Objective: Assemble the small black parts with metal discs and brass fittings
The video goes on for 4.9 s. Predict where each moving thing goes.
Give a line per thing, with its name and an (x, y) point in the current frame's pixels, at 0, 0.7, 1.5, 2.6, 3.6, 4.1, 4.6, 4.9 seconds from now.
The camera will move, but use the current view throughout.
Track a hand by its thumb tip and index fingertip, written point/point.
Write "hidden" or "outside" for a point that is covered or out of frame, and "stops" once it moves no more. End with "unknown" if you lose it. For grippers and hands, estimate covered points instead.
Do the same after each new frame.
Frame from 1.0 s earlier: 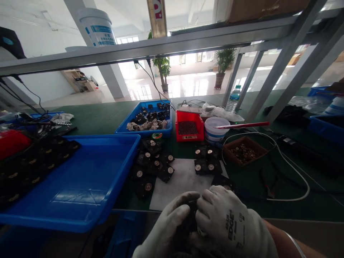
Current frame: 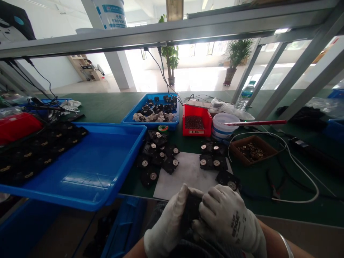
black square plastic housing: (192, 209) (183, 190) (185, 182) (185, 183) (183, 182) stops
small black insert with metal disc: hidden (189, 170) (193, 162) stops
left hand: (186, 188)/(205, 195) (182, 178)/(186, 173) (173, 176)/(178, 166) (185, 185)/(185, 174) stops
right hand: (194, 211)/(204, 215) (187, 170)/(193, 174) (197, 177)/(191, 180) (198, 177)/(192, 182) (194, 178)/(188, 183) stops

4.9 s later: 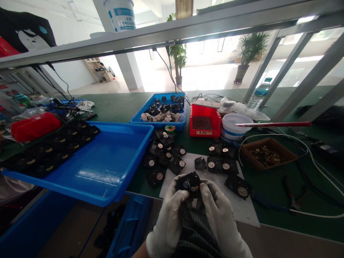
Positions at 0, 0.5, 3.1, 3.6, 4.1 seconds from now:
black square plastic housing: (189, 185) (195, 187) hidden (235, 103) (262, 153)
left hand: (195, 205)/(198, 192) (187, 182)/(189, 175) (249, 112)/(248, 105) (238, 98)/(233, 96) (266, 153)/(249, 146)
right hand: (201, 182)/(194, 185) (206, 180)/(201, 188) unknown

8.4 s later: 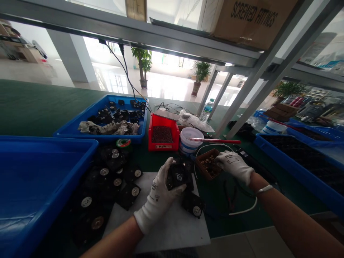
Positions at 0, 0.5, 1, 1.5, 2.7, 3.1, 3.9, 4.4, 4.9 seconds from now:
right hand: (216, 164)/(216, 161) (215, 157)/(215, 158) (215, 156)/(214, 157) (187, 170)/(183, 171) (221, 160)/(222, 159) (215, 164)/(216, 160) (190, 172)/(187, 173) (185, 182)/(181, 186) (187, 178)/(185, 178)

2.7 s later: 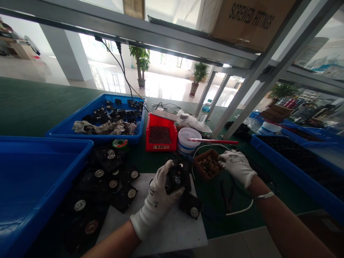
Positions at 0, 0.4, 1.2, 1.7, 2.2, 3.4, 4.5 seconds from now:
small brass fitting: hidden hidden hidden (179, 184) (181, 179) hidden (179, 173)
left hand: (178, 184)/(172, 161) (179, 184)/(172, 162) (180, 184)/(173, 163) (179, 182)/(170, 161) (179, 182)/(167, 160) (180, 184)/(169, 162) (179, 185)/(177, 172)
right hand: (218, 161)/(219, 159) (212, 165)/(213, 160) (188, 173)/(184, 174) (183, 182)/(179, 187) (185, 179)/(182, 179) (185, 175)/(180, 174) (184, 173)/(181, 164)

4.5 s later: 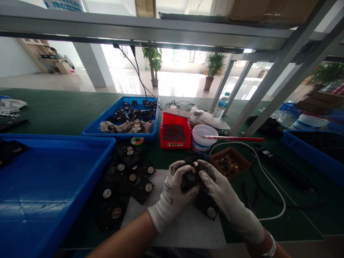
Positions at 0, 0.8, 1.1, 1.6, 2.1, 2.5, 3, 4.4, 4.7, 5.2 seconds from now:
left hand: (194, 183)/(192, 170) (192, 181)/(191, 176) (192, 180)/(192, 178) (192, 180)/(191, 179) (192, 180)/(192, 177) (193, 181)/(193, 173) (194, 181)/(193, 172) (195, 184)/(188, 163) stops
right hand: (199, 171)/(196, 162) (199, 166)/(195, 161) (199, 165)/(195, 161) (199, 165)/(195, 162) (223, 159)/(219, 157) (221, 162)/(221, 158) (221, 163)/(221, 159) (219, 162)/(214, 163) (201, 168)/(197, 167) (199, 169)/(195, 166)

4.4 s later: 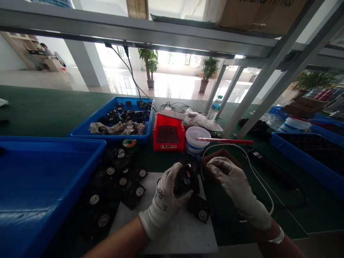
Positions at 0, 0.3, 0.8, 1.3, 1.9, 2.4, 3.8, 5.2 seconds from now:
black square plastic housing: (184, 181) (184, 181) (183, 182) (185, 180) (184, 180) (183, 179) (170, 172) (173, 176)
long red-handled brush: (225, 140) (225, 140) (225, 140) (225, 140) (225, 140) (225, 140) (219, 132) (247, 188)
small brass fitting: (188, 174) (188, 174) (188, 174) (188, 174) (188, 173) (188, 173) (175, 162) hidden
left hand: (187, 187)/(180, 166) (188, 188)/(180, 165) (188, 188)/(181, 167) (189, 190)/(179, 166) (187, 189)/(184, 173) (188, 189)/(188, 184) (173, 176)/(163, 156) (175, 178)/(169, 160)
right hand: (210, 164)/(206, 166) (193, 171)/(188, 169) (191, 171)/(187, 169) (195, 170)/(191, 164) (191, 170)/(186, 166) (193, 168)/(186, 166) (214, 124)/(210, 132) (221, 175)/(216, 178)

